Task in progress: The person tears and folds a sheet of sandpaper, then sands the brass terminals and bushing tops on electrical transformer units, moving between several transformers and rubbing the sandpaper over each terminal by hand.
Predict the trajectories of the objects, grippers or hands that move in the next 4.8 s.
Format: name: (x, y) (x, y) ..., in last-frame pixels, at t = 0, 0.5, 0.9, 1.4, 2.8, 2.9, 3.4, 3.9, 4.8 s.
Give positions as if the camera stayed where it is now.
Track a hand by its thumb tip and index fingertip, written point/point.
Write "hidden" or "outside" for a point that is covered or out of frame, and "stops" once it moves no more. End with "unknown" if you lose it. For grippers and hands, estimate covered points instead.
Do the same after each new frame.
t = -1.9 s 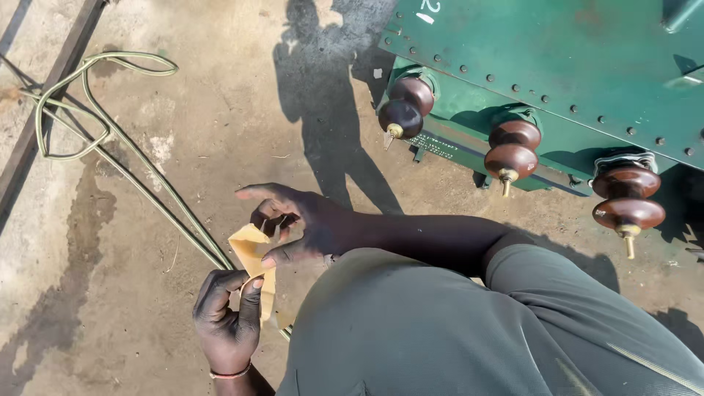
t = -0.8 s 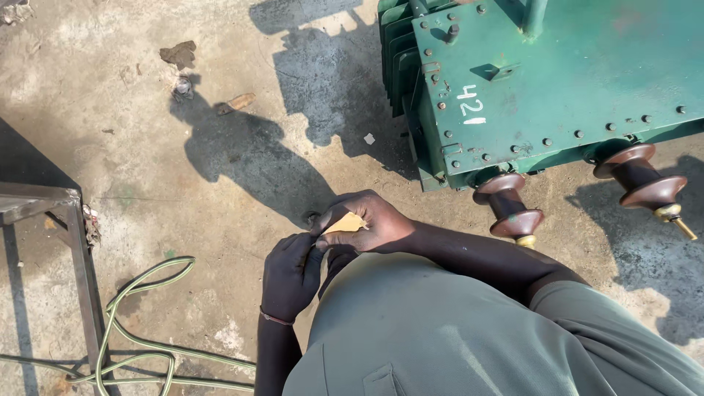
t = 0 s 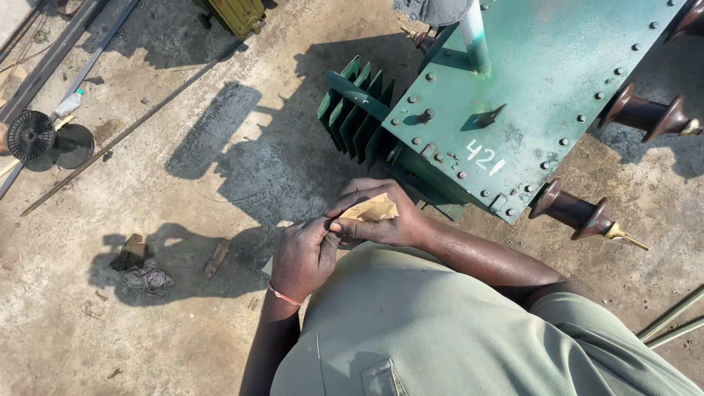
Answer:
long tan paper strip: (363, 211) (327, 114) (292, 58) (274, 44) (310, 76) (310, 72) (288, 56) (280, 53) (285, 60)
short tan paper piece: hidden hidden hidden (355, 106) (337, 82) (337, 81) (316, 63) (309, 59) (312, 67)
left hand: (341, 222)/(335, 228) (311, 119)/(299, 124) (285, 55)/(281, 53) (293, 60)/(297, 46) (335, 83)/(338, 73) (334, 79)/(339, 73) (310, 58)/(318, 56) (303, 54)/(310, 53) (305, 60)/(311, 59)
right hand: (339, 231)/(333, 215) (315, 117)/(313, 112) (305, 58)/(307, 72) (326, 96)/(334, 101) (342, 94)/(351, 93) (352, 91)/(357, 91) (408, 45)/(411, 58) (413, 43)/(416, 55) (413, 48)/(415, 55)

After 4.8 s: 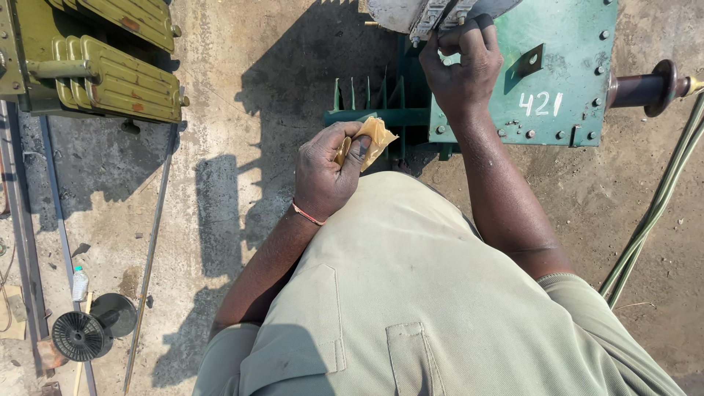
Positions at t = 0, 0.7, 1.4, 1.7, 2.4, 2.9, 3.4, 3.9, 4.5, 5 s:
long tan paper strip: (343, 151) (342, 146) (347, 145) (345, 148) (347, 152) (347, 155) (339, 168) (346, 171) (337, 173) (337, 176)
short tan paper piece: (375, 139) (379, 134) (384, 135) (379, 138) (382, 141) (380, 143) (374, 156) (380, 159) (364, 165) (365, 168)
left hand: (367, 138)/(365, 130) (370, 135)/(368, 126) (373, 136)/(372, 127) (370, 140)/(368, 130) (373, 144)/(371, 134) (371, 147)/(368, 135) (362, 159)/(361, 148) (371, 162)/(369, 151) (360, 164)/(360, 156) (360, 168)/(360, 160)
right hand: (434, 39)/(446, 47) (434, 39)/(446, 51) (431, 36)/(446, 45) (429, 36)/(444, 45) (432, 33)/(447, 45) (432, 28)/(452, 46) (436, 27)/(457, 44) (439, 36)/(456, 50) (429, 42)/(445, 54) (427, 30)/(461, 24)

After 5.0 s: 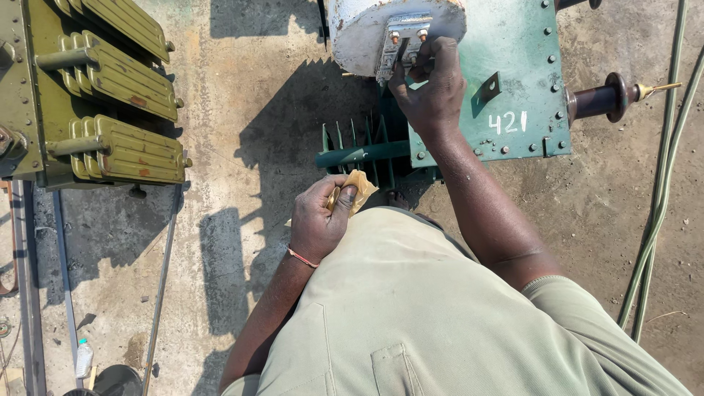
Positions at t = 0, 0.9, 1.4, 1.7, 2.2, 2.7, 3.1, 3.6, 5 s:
long tan paper strip: (333, 198) (336, 199) (356, 149) (394, 142) (403, 134) (405, 137) (387, 152) (382, 146) (369, 108)
short tan paper piece: (359, 188) (359, 189) (402, 127) (402, 66) (398, 63) (402, 68) (398, 69) stops
left hand: (354, 187)/(353, 182) (359, 189)/(358, 180) (383, 138)/(376, 120) (399, 77)/(399, 77) (392, 68)/(387, 68) (396, 74)/(392, 73) (399, 85)/(393, 80) (388, 80)/(387, 80) (381, 105)/(371, 102)
right hand: (397, 67)/(424, 58) (362, 191)/(356, 178) (417, 109)/(425, 103) (412, 65)/(422, 66) (404, 61)/(410, 52) (410, 53)/(427, 60) (410, 50)/(432, 55) (403, 71)/(422, 62) (399, 79)/(425, 52)

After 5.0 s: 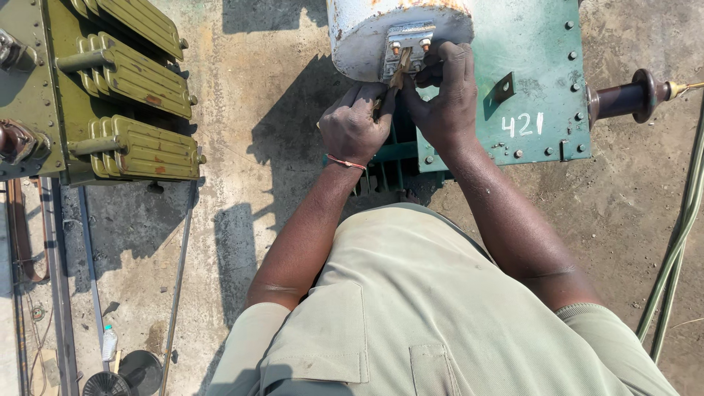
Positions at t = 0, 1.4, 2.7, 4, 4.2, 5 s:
long tan paper strip: (376, 106) hidden (247, 282) outside outside outside
short tan paper piece: (401, 66) (419, 72) (350, 121) hidden hidden hidden
left hand: (388, 103)/(378, 100) (377, 101)/(372, 86) (215, 301)/(206, 304) outside outside outside
right hand: (405, 76)/(431, 49) (413, 89)/(447, 51) (272, 255)/(266, 245) outside outside outside

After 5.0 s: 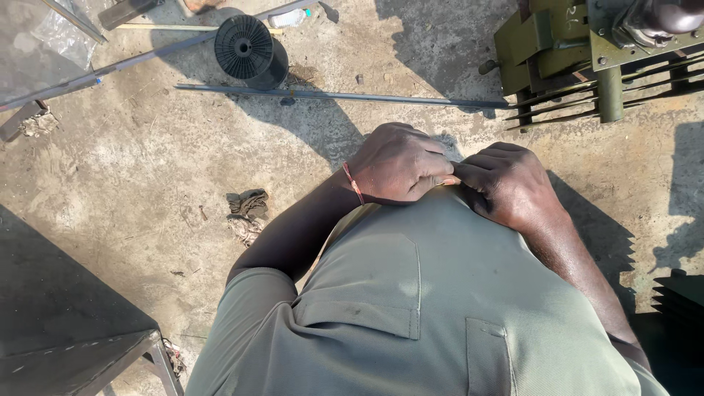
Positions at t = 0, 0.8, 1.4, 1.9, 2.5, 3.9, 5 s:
long tan paper strip: (451, 179) (460, 81) outside outside outside outside outside
left hand: (448, 182)/(443, 176) (473, 95)/(471, 78) outside outside outside outside outside
right hand: (468, 194)/(459, 176) (479, 112)/(480, 87) (594, 20)/(592, 11) outside outside outside outside

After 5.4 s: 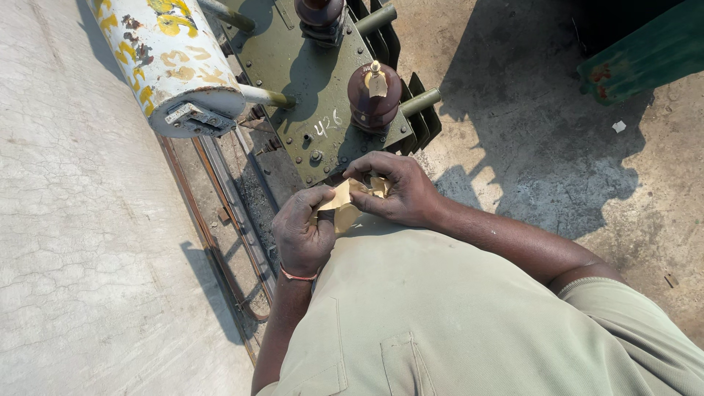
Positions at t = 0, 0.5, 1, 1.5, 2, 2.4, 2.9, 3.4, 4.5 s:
long tan paper strip: (347, 198) (350, 202) (340, 213) (350, 207) (345, 215) (332, 195) (341, 203) (350, 207) (338, 217)
left hand: (324, 206)/(329, 193) (336, 216)/(343, 206) (341, 212)/(330, 199) (341, 212)/(338, 202) (327, 224)/(329, 213) (266, 209)/(250, 195) (336, 209)/(335, 195) (338, 214)/(337, 205) (340, 222)/(335, 213)
right hand: (355, 196)/(352, 177) (360, 196)/(357, 193) (363, 211)/(356, 212) (354, 208)/(346, 198) (363, 205)/(351, 203) (360, 191)/(350, 188) (370, 208)/(347, 206) (354, 212)/(343, 197) (359, 215)/(346, 212)

